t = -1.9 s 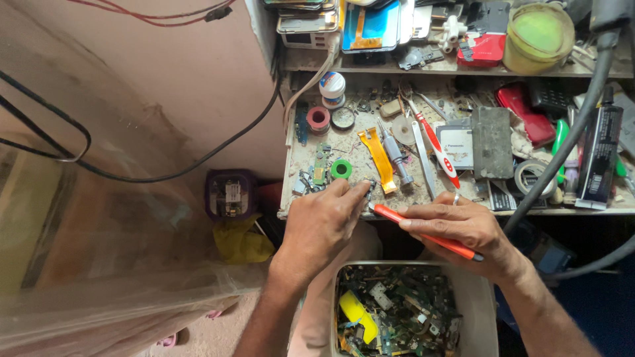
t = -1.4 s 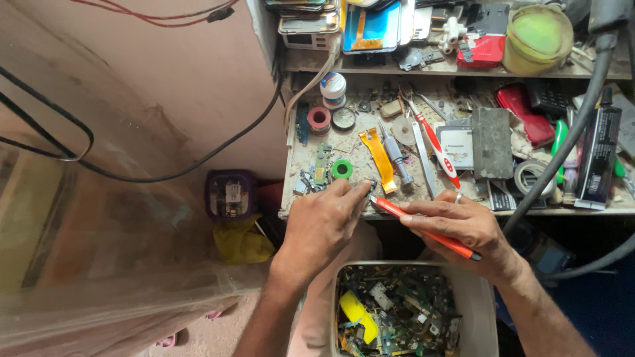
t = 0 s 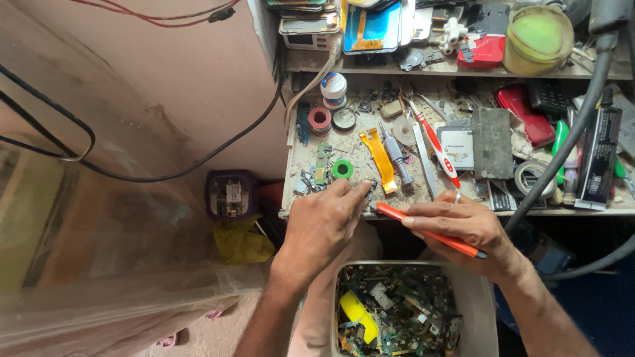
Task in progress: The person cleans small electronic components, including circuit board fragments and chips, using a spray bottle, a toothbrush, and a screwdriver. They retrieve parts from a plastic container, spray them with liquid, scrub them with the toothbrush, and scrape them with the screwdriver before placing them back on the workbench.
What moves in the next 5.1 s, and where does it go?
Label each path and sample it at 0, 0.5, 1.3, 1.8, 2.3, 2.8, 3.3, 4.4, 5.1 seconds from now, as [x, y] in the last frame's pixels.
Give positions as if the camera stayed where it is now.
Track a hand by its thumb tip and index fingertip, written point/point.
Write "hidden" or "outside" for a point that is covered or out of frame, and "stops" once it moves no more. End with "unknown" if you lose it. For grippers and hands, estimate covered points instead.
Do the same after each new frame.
orange utility knife: [430, 230] [429, 230] [430, 227] [429, 232] [427, 231] [428, 231] [444, 218] [456, 213] [445, 215]
small circuit board fragment: [370, 193] [369, 193] [369, 194] [370, 195] [370, 194] [370, 194] [370, 193] hidden [355, 205]
left hand: [365, 203]/[369, 185] [364, 203]/[369, 185] [365, 203]/[368, 185] [365, 204]/[368, 186] [365, 203]/[368, 186] [365, 204]/[369, 186] [364, 205]/[366, 186] [368, 206]/[373, 184] [350, 217]/[352, 200]
right hand: [418, 235]/[407, 219] [418, 236]/[407, 219] [420, 234]/[410, 217] [417, 236]/[407, 220] [417, 236]/[406, 219] [418, 236]/[407, 220] [434, 221]/[426, 206] [444, 215]/[433, 198] [435, 216]/[426, 197]

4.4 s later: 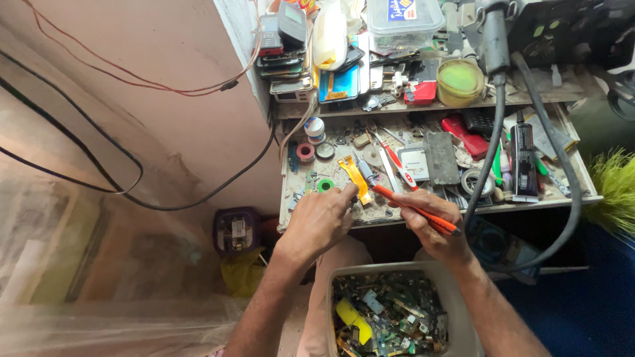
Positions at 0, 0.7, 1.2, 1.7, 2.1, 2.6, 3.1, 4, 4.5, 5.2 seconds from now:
orange utility knife: [415, 208] [407, 211] [394, 222] [396, 219] [404, 217] [398, 214] [394, 216] [392, 214] stops
small circuit board fragment: hidden [335, 210] [344, 200] [340, 195] stops
left hand: [348, 212]/[350, 194] [332, 220]/[333, 206] [335, 214]/[341, 202] [338, 211]/[339, 198] stops
right hand: [406, 211]/[396, 199] [399, 213]/[391, 199] [387, 228]/[375, 211] [387, 225]/[378, 211] [395, 222]/[388, 206] [393, 222]/[382, 203] [390, 223]/[376, 206] [386, 221]/[373, 204] stops

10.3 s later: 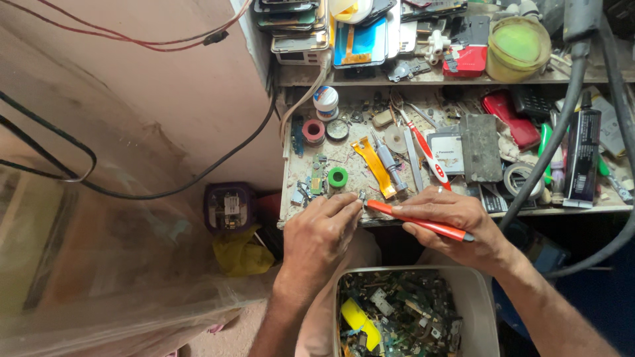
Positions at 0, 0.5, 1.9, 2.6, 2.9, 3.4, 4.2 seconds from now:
right hand: [411, 229]/[399, 209] [412, 228]/[399, 207] [418, 210]/[414, 201] [430, 213]/[414, 203] [422, 213]/[415, 204] [425, 219]/[419, 209] [427, 211]/[420, 202]

